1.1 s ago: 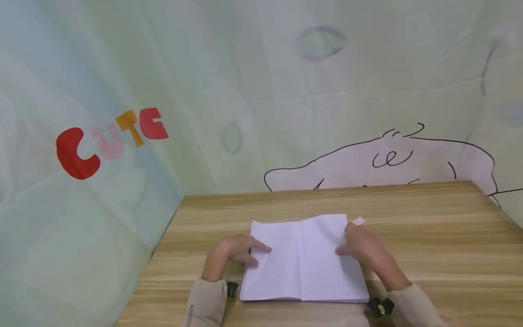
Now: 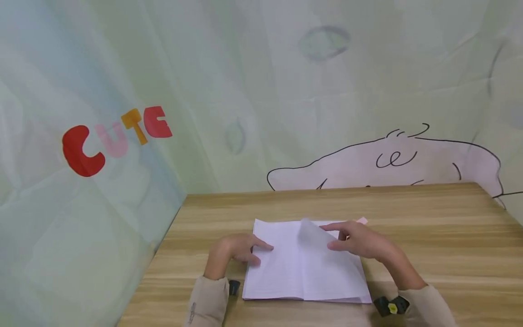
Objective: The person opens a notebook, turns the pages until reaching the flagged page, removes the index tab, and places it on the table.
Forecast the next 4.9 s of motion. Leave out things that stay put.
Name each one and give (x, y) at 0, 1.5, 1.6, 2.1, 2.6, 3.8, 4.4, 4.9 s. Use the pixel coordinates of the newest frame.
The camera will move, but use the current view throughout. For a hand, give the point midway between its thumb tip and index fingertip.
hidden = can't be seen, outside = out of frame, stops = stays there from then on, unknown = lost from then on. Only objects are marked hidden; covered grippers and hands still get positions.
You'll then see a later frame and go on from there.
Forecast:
left hand: (256, 255) (258, 250) (259, 247) (275, 224) (278, 234) (260, 257) stops
right hand: (315, 236) (291, 234) (289, 234) (283, 238) (277, 253) (320, 249) (329, 232) (335, 228)

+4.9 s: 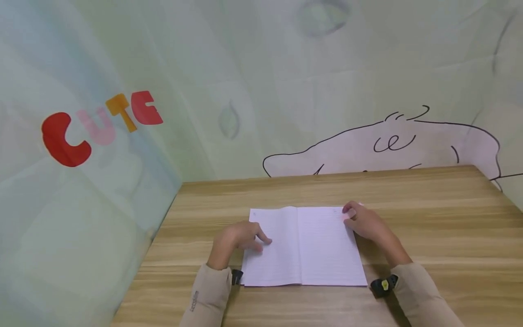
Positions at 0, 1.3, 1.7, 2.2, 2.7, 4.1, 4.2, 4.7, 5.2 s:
pink index tab: (352, 212) (350, 214) (350, 215) (361, 212) (373, 209) (378, 219) stops
right hand: (332, 215) (335, 216) (338, 217) (346, 213) (352, 210) (362, 216) (362, 214) (366, 206) (363, 209)

